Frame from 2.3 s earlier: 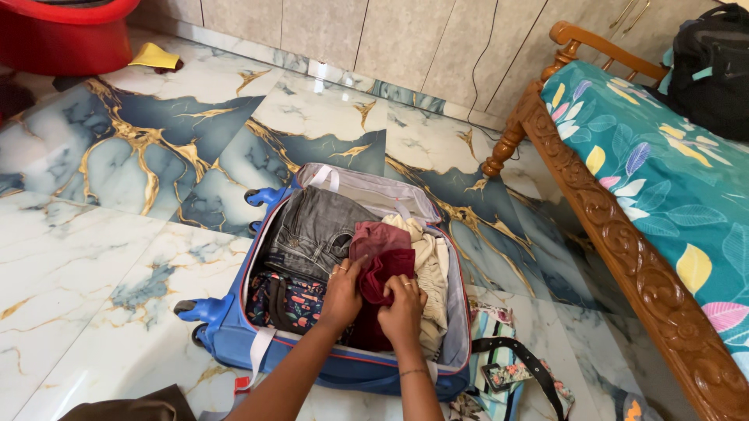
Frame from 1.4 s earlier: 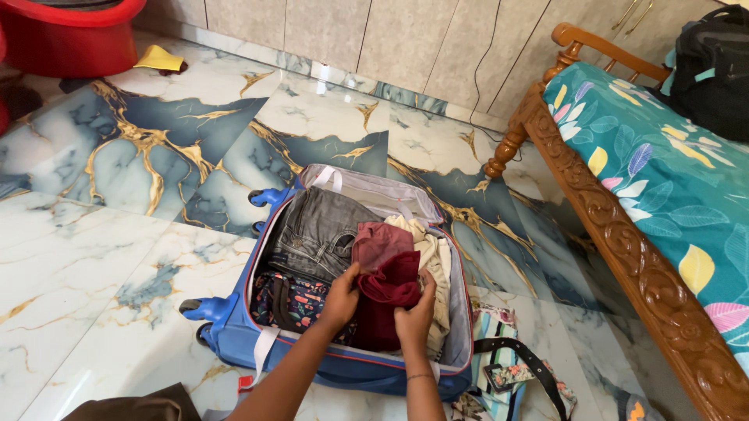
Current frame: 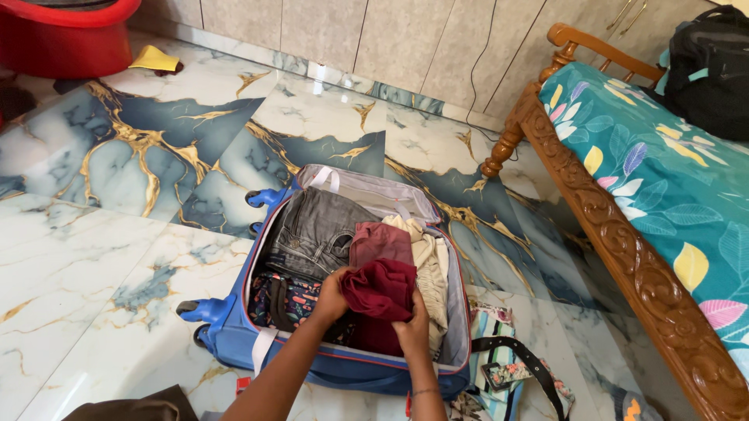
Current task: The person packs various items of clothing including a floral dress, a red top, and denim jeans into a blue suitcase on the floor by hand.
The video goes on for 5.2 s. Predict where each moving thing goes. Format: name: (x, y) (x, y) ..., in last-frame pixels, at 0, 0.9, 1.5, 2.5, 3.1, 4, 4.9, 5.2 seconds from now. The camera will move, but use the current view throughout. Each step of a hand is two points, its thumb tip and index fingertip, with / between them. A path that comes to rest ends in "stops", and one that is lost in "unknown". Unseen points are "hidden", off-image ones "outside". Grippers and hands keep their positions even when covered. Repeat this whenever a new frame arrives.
dark red folded garment: (379, 299) (380, 296) (385, 290) (379, 285) (384, 278) (387, 284) (390, 291) (406, 295)
left hand: (365, 292)/(363, 273) (360, 283)/(361, 268) (365, 288)/(365, 270) (362, 269)/(367, 262) (366, 260)/(370, 256) (370, 256)/(375, 253) (349, 249)/(380, 248) (366, 257)/(393, 255)
right hand: (391, 317)/(407, 282) (386, 313)/(401, 289) (396, 301)/(409, 284) (399, 281)/(403, 270) (404, 275)/(407, 262) (416, 275)/(408, 269) (423, 287)/(409, 274) (439, 296)/(426, 285)

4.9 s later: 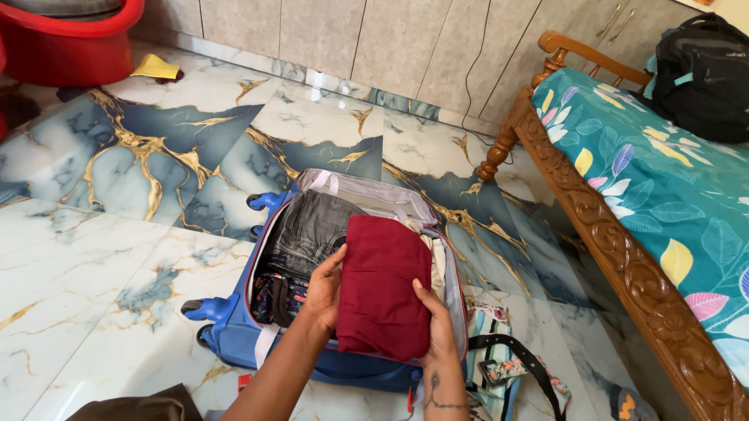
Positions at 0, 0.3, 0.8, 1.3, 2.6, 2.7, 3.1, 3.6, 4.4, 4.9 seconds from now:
dark red folded garment: (385, 287) (401, 291) (502, 320) (515, 369) (509, 371) stops
left hand: (345, 247)/(375, 246) (362, 255)/(388, 253) (351, 302)/(350, 291) (338, 314)/(339, 296) (336, 313)/(336, 296) (335, 314)/(336, 297) (339, 309)/(339, 298) (367, 304)/(371, 275) (359, 304)/(372, 283) (359, 302)/(372, 282)
right hand: (418, 283)/(404, 271) (433, 292)/(422, 282) (529, 329)/(521, 317) (534, 371)/(533, 363) (392, 285)/(400, 262) (378, 288)/(387, 263) (367, 302)/(379, 270) (370, 305)/(381, 273) (395, 292)/(407, 276) (397, 292)/(411, 279)

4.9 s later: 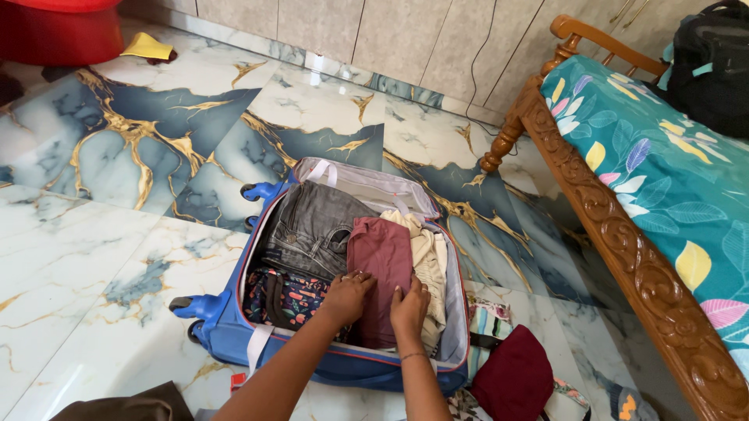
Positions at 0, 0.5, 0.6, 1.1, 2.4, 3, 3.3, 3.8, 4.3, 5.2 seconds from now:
left hand: (359, 297)/(373, 277) (361, 296)/(372, 279) (362, 295)/(370, 282) (369, 294)/(369, 283) (379, 269)/(357, 248) (372, 258)/(362, 250) (370, 252)/(364, 243) (368, 248)/(364, 238) (363, 242)/(360, 233) (372, 233)/(367, 213)
right hand: (398, 288)/(413, 275) (396, 286)/(408, 281) (395, 286)/(407, 281) (391, 287)/(406, 276) (390, 291)/(399, 271) (393, 294)/(399, 269) (393, 296)/(396, 273) (392, 301)/(395, 276) (388, 316)/(393, 299) (414, 286)/(409, 276)

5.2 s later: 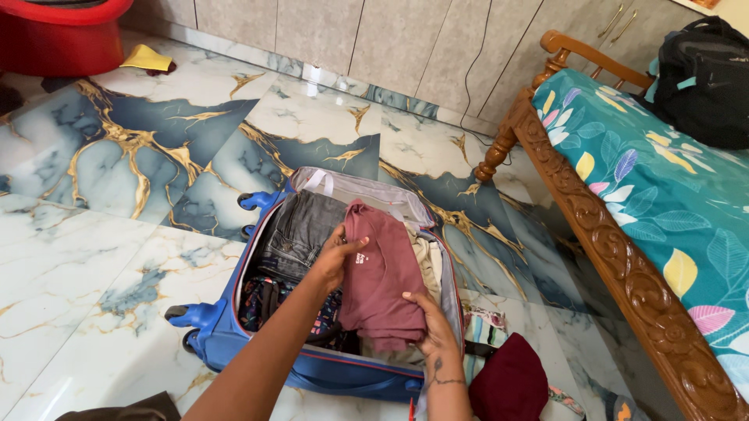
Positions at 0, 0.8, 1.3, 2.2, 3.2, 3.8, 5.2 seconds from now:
dusty pink top with white logo: (380, 278) (372, 296) (370, 297) (442, 316) (497, 374) (501, 361) (501, 361)
left hand: (366, 242)/(362, 221) (355, 275)/(361, 241) (353, 270)/(355, 245) (388, 310)/(397, 293) (370, 339)/(378, 332) (369, 340)/(376, 330) (353, 288)/(349, 265)
right hand: (408, 295)/(403, 284) (404, 290)/(392, 285) (396, 298)/(385, 290) (476, 319)/(466, 308) (516, 381)/(547, 379) (403, 298)/(417, 270) (382, 284)/(387, 263)

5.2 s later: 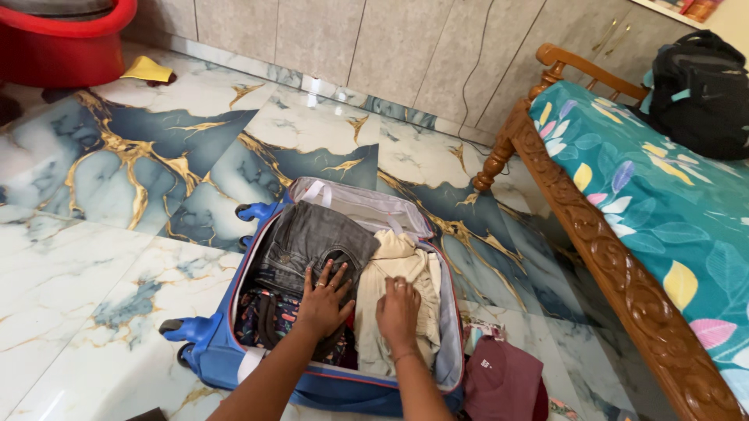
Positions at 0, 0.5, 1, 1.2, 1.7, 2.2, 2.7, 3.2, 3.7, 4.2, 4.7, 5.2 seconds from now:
cream garment: (397, 299) (397, 299) (397, 299) (397, 299) (397, 299) (397, 299) (403, 279) stops
left hand: (352, 304)/(348, 280) (359, 305)/(358, 281) (382, 318)/(385, 288) (384, 317)/(386, 288) (385, 318)/(386, 290) (380, 279)/(387, 257) (385, 279)/(397, 240) (392, 276)/(402, 264) (384, 285)/(395, 280) (381, 285)/(401, 253) (385, 301)/(396, 274) (378, 287)/(382, 265)
right hand: (381, 299)/(387, 278) (380, 288)/(389, 263) (405, 273)/(417, 251) (401, 265)/(416, 252) (399, 251)/(413, 229) (393, 253)/(401, 241) (398, 262)/(407, 258) (415, 258)/(422, 256) (409, 269)/(436, 248) (410, 285)/(422, 260) (410, 298)/(418, 267) (403, 307)/(416, 285)

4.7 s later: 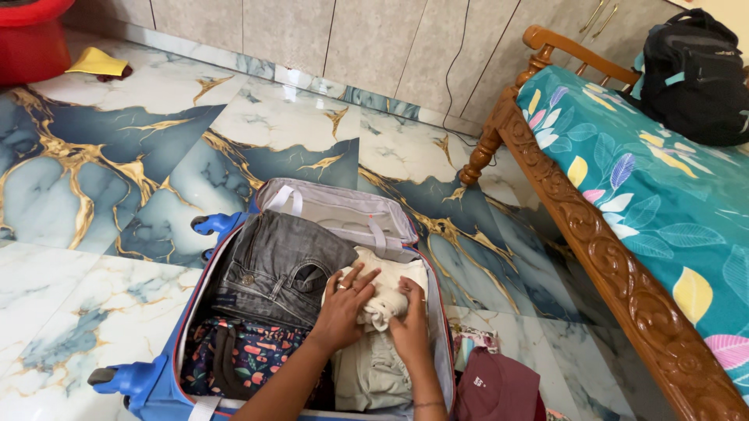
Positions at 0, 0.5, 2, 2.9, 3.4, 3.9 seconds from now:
cream garment: (379, 318) (377, 320) (373, 298) (367, 321) (365, 324) (373, 326)
left hand: (362, 323)/(373, 292) (352, 308)/(356, 283) (346, 294)/(366, 295) (361, 305)/(374, 309) (356, 299)/(372, 303) (359, 300)/(362, 287)
right hand: (391, 318)/(399, 281) (383, 327)/(397, 300) (395, 280)/(393, 266) (374, 297)/(399, 277) (368, 298)/(383, 278) (410, 332)/(427, 306)

